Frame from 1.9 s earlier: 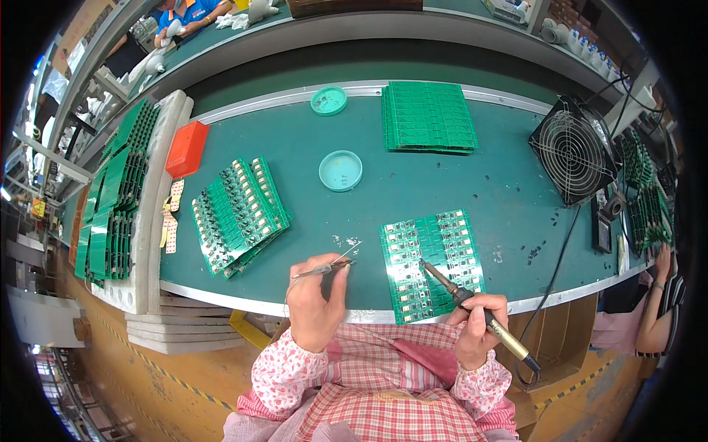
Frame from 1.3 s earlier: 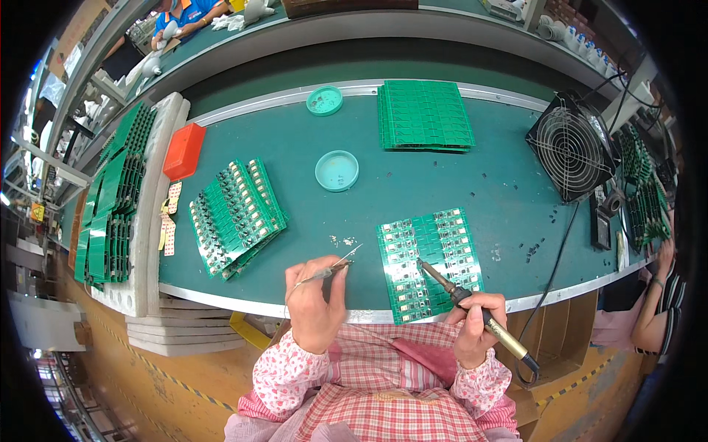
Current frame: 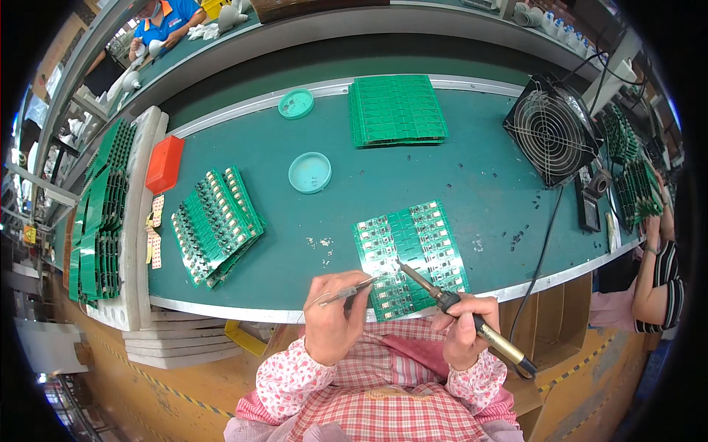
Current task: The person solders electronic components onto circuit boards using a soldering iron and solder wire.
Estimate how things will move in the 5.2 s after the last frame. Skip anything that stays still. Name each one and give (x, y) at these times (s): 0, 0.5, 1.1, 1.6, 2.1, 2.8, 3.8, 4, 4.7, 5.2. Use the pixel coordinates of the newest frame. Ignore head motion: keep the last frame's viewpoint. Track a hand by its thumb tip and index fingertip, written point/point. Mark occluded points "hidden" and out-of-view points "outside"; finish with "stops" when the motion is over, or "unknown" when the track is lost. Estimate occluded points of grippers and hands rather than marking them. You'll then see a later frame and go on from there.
soldering iron: (466, 315) (466, 325) (458, 317) (450, 319) (449, 319) (423, 307) (446, 275) (446, 276) (453, 291) (456, 300)
metal tweezers: (351, 291) (352, 289) (353, 290) (353, 291) (352, 292) (325, 290) (303, 273) (307, 271) (319, 279) (343, 287)
solder wire: (338, 292) (339, 292) (340, 293) (339, 294) (338, 294) (314, 292) (298, 274) (301, 271) (311, 279) (332, 288)
green circuit board panel: (410, 261) (410, 261) (410, 261) (410, 261) (410, 261) (398, 256) (402, 244) stops
left hand: (361, 289)/(363, 279) (363, 289)/(363, 278) (363, 290)/(364, 279) (363, 290)/(365, 280) (364, 291)/(364, 280) (347, 289)/(348, 280) (316, 275)/(312, 266) (317, 273)/(313, 264) (331, 280)/(329, 271) (355, 287)/(355, 276)
right hand: (458, 314)/(452, 306) (463, 331)/(457, 319) (447, 313)/(440, 309) (430, 313)/(429, 310) (426, 317)/(427, 314) (409, 306)/(417, 283) (420, 284)/(436, 262) (422, 284)/(436, 263) (431, 291)/(444, 275) (438, 294)/(447, 283)

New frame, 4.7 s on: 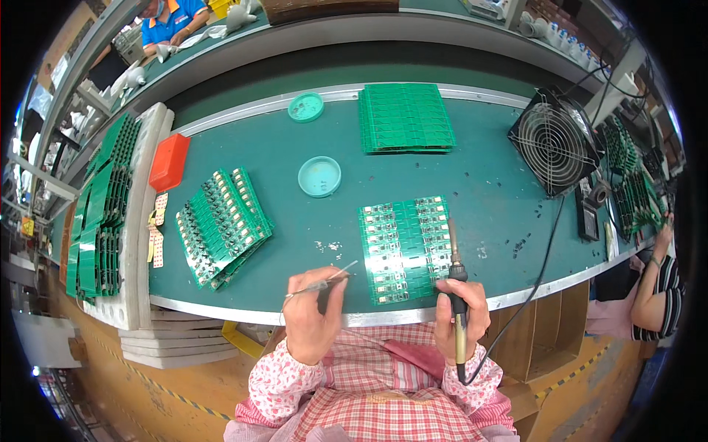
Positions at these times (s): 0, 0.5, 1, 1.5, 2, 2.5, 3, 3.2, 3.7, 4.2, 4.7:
soldering iron: (458, 296) (460, 305) (459, 304) (462, 309) (456, 324) (449, 322) (445, 320) (445, 320) (442, 323) (454, 317) (436, 280)
metal tweezers: (325, 283) (349, 291) (350, 280) (351, 281) (352, 281) (352, 281) (353, 282) (352, 283) (354, 281) (355, 280) (319, 277)
solder wire: (317, 283) (338, 292) (338, 282) (340, 282) (341, 283) (341, 283) (340, 284) (339, 285) (340, 283) (340, 281) (312, 278)
left hand: (337, 284)/(336, 275) (361, 292)/(362, 281) (360, 282)/(362, 271) (363, 283)/(365, 272) unknown
right hand: (436, 296)/(449, 281) (443, 299)/(452, 289) (442, 301)/(451, 289) (447, 307)/(452, 296) (444, 329)/(448, 317) (436, 325)/(441, 315) (426, 311)/(428, 307) (423, 311)/(426, 307) (417, 315)/(422, 308) (434, 311)/(438, 305) (429, 287)/(426, 264)

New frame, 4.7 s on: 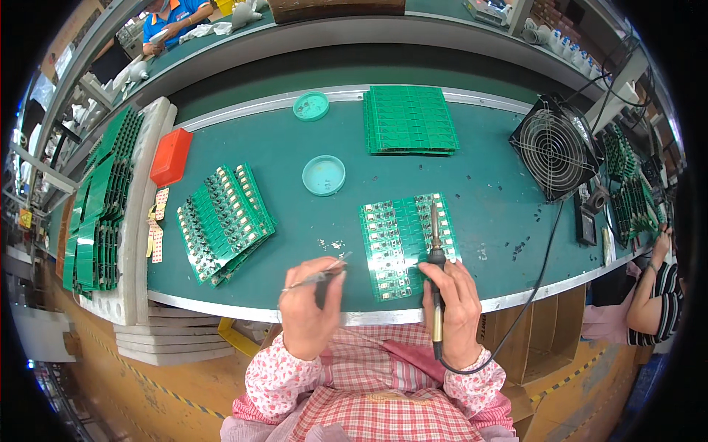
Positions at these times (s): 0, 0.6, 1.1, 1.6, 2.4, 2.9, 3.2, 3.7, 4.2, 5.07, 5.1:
soldering iron: (437, 281) (445, 277) (444, 278) (452, 284) (452, 293) (459, 302) (460, 325) (457, 325) (450, 324) (453, 322) (456, 322)
metal tweezers: (321, 275) (312, 275) (311, 276) (320, 280) (353, 284) (355, 285) stops
solder wire: (314, 276) (307, 274) (305, 275) (314, 279) (342, 285) stops
left hand: (341, 279)/(339, 266) (325, 276)/(323, 267) (324, 277)/(322, 268) (335, 281)/(336, 271) (365, 284)/(367, 274) stops
right hand: (430, 287)/(427, 264) (434, 283)/(435, 263) (434, 285)/(434, 265) (436, 284)/(442, 270) (436, 288)/(443, 275) (438, 298)/(449, 288) (448, 329)/(452, 316) (442, 329)/(445, 318) (427, 315)/(431, 310) (431, 317)/(435, 312) (433, 317)/(437, 311)

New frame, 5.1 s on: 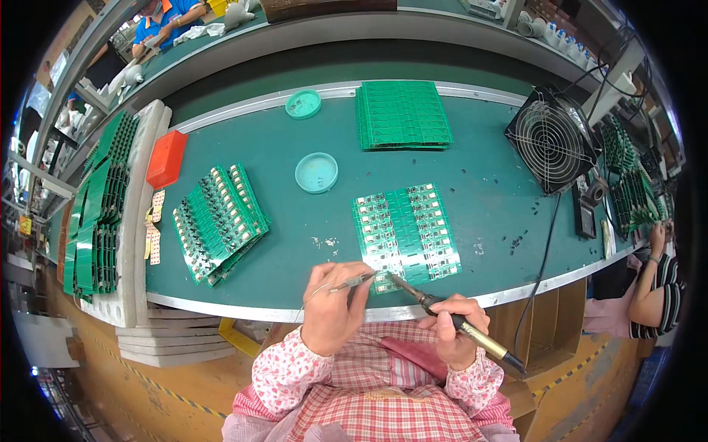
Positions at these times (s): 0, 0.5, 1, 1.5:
soldering iron: (452, 318) (463, 307) stops
metal tweezers: (355, 282) (335, 282) (301, 269) (303, 271)
solder wire: (341, 283) (326, 282) (294, 269) (296, 271)
left hand: (365, 282)/(367, 272) (349, 282)/(348, 271) (314, 271)/(310, 263) (315, 272)/(312, 264)
right hand: (430, 314)/(433, 308) (452, 303)/(453, 295) stops

